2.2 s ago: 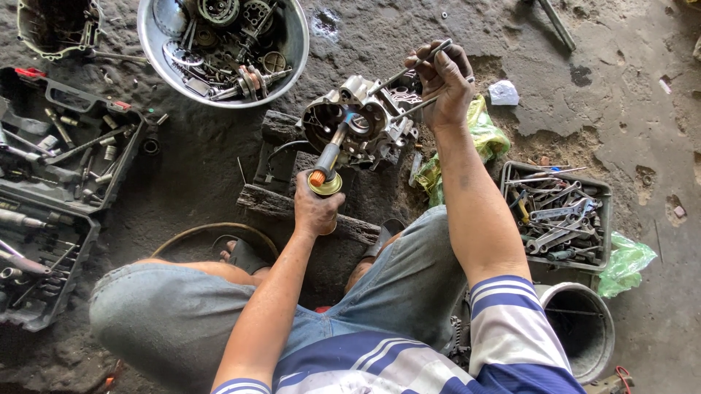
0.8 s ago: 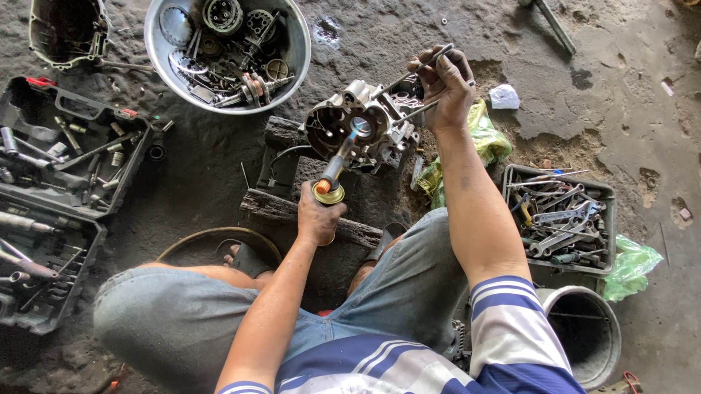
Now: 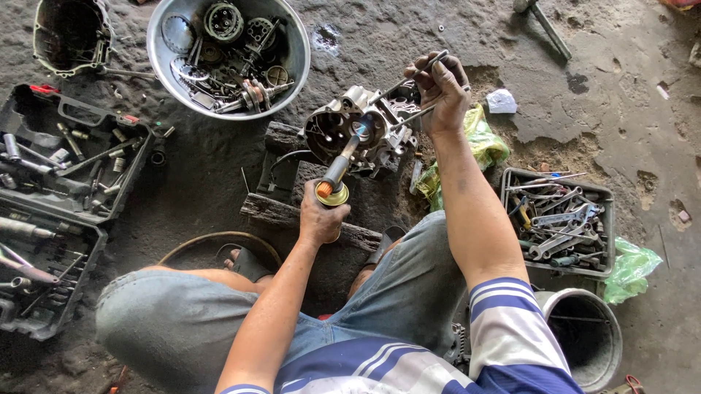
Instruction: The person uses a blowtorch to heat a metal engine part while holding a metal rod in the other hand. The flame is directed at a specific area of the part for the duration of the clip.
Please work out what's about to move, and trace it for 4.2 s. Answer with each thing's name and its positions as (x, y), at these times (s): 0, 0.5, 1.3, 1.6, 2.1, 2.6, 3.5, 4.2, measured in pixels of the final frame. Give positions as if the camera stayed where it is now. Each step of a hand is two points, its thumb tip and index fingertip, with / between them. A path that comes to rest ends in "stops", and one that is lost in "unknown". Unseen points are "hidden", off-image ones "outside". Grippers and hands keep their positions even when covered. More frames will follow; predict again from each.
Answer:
gas canister blowtorch with orange knob: (332, 193) (332, 197) (327, 189) (333, 191) (339, 194) (426, 260) (387, 218) (329, 199)
silver engine crankcase with long studs: (361, 129) (361, 129) (361, 129) (362, 127) (372, 126) (483, 232) (440, 185) (350, 132)
left hand: (345, 207)/(326, 184) (345, 212)/(327, 192) (340, 203)/(320, 183) (346, 206)/(329, 185) (354, 209)/(335, 189) (434, 280)/(417, 258) (385, 215)/(392, 223) (340, 214)/(323, 196)
right hand: (435, 67)/(431, 60) (435, 66)/(431, 59) (435, 65)/(432, 59) (434, 64)/(431, 58) (442, 62)/(442, 53) (578, 202)/(576, 199) (544, 164)/(535, 154) (430, 74)/(427, 69)

